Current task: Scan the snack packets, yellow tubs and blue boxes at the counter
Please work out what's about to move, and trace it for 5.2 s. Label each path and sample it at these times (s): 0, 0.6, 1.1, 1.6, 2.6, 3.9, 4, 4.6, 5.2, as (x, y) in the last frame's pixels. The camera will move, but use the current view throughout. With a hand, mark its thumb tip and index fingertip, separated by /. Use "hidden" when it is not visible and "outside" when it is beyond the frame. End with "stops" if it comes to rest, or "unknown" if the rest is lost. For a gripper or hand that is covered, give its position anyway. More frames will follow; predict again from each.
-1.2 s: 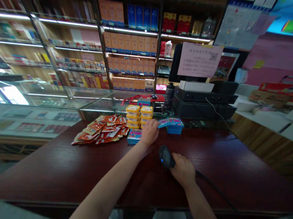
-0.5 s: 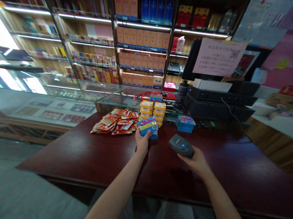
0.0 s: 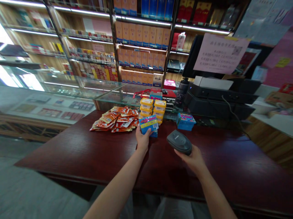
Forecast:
dark gray barcode scanner: (179, 142) (179, 149) (180, 150) (179, 150) (178, 151) (181, 144) (181, 142) (180, 142) (178, 149)
flat blue box with pink lettering: (187, 118) (187, 118) (187, 118) (187, 118) (187, 116) (149, 122) (149, 122) (150, 122) (142, 119)
left hand: (151, 128)/(145, 124) (147, 126)/(150, 123) (153, 133)/(153, 129) (153, 132)/(152, 127) (190, 123)/(194, 118) (150, 125)/(144, 122) (151, 125)/(144, 122) (151, 125)/(145, 123) (143, 122)/(142, 119)
right hand: (175, 150)/(175, 146) (185, 155)/(184, 148) (185, 156)/(184, 151) (185, 156)/(183, 151) (186, 157)/(183, 152) (178, 151)/(178, 145) (177, 150)/(177, 144) (178, 150)/(178, 144) (185, 155)/(182, 149)

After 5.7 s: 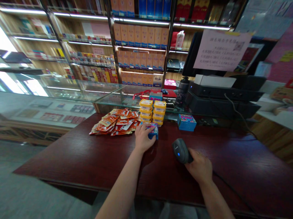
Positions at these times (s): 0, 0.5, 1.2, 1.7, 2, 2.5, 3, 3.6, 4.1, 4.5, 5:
flat blue box with pink lettering: (187, 119) (187, 119) (187, 119) (187, 119) (187, 118) (169, 119) (151, 124) (152, 124) (143, 119) (145, 124) (150, 125)
left hand: (153, 136)/(155, 128) (152, 132)/(150, 126) (160, 132)/(160, 126) (187, 125)/(192, 120) (190, 123)/(190, 124) (165, 123)/(166, 119) (152, 129)/(148, 126) (153, 129)/(149, 126) (144, 124)/(141, 125) (144, 128)/(147, 124) (152, 132)/(146, 126)
right hand: (188, 158)/(186, 152) (188, 158)/(185, 152) (186, 158)/(184, 153) (186, 160)/(184, 153) (187, 160)/(184, 154) (186, 159)/(184, 154) (184, 155)/(183, 148) (179, 154)/(180, 150) (187, 155)/(187, 147) (188, 158)/(186, 153) (189, 159)/(186, 154)

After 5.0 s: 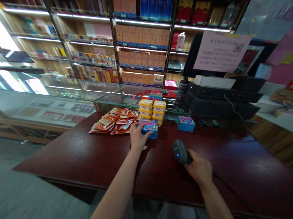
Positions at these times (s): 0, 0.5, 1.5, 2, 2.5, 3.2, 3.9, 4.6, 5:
dark gray barcode scanner: (181, 152) (180, 152) (180, 152) (180, 151) (179, 150) (180, 151) (186, 146) (187, 145) (185, 150)
flat blue box with pink lettering: (186, 120) (186, 120) (186, 120) (186, 120) (186, 120) (172, 116) (151, 122) (150, 121) (149, 114)
left hand: (151, 131)/(145, 125) (153, 131)/(147, 123) (156, 131)/(150, 124) (160, 131)/(155, 121) (186, 130)/(191, 124) (178, 120)/(180, 119) (152, 127)/(144, 125) (151, 127)/(144, 125) (147, 118)/(147, 115)
right hand: (187, 159)/(185, 153) (187, 160)/(185, 154) (186, 159)/(185, 154) (187, 158)/(186, 154) (188, 158)/(186, 155) (189, 160)/(187, 156) (184, 153)/(183, 147) (183, 154)/(183, 147) (192, 155)/(189, 149)

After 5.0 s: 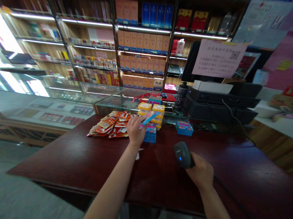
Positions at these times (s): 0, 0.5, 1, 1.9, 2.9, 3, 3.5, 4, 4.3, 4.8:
dark gray barcode scanner: (183, 155) (184, 157) (183, 157) (182, 156) (179, 156) (180, 156) (180, 157) (185, 158) (191, 163) (188, 156)
flat blue box with pink lettering: (148, 119) (149, 127) stops
flat blue box with pink lettering: (185, 125) (185, 125) (185, 125) (185, 125) (185, 125) (185, 124) (151, 131) (148, 139) (149, 140) (152, 140)
left hand: (145, 123)/(146, 119) (150, 135)/(153, 128) (152, 133)/(151, 129) (153, 133)/(155, 126) (186, 129)/(185, 131) (186, 128)/(185, 129) (153, 137)/(147, 133) (153, 148)/(147, 144) stops
right hand: (190, 161)/(188, 155) (189, 162)/(188, 157) (189, 163)/(187, 157) (188, 163)/(187, 158) (189, 164)/(186, 160) (189, 163)/(186, 160) (187, 166)/(186, 161) (183, 169)/(181, 159) (188, 175)/(185, 162) (192, 166)/(191, 159)

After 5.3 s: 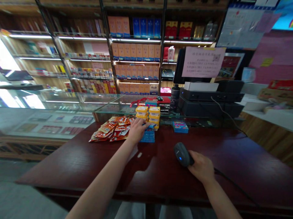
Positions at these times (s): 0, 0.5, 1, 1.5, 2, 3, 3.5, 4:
flat blue box with pink lettering: (180, 125) (180, 125) (180, 125) (180, 125) (175, 121) (167, 127) (172, 119) (147, 123)
left hand: (146, 126)/(151, 124) (147, 131)/(150, 127) (170, 135)/(175, 132) (181, 132)/(182, 129) (173, 124)/(173, 123) (170, 131)/(164, 129) (172, 120)/(169, 118) (146, 124)/(151, 121)

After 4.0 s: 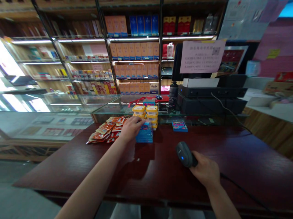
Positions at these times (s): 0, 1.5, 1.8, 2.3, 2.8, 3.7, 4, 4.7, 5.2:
flat blue box with pink lettering: (179, 125) (179, 125) (179, 125) (170, 126) (167, 127) (163, 108) (142, 118) (143, 123) (141, 122)
left hand: (141, 125)/(147, 121) (182, 132)/(182, 131) (177, 130)/(178, 132) (170, 132)/(164, 129) (168, 132)/(163, 129) (159, 111)/(156, 108) (142, 122)/(145, 119) (142, 129)/(147, 126) (168, 138)/(174, 136)

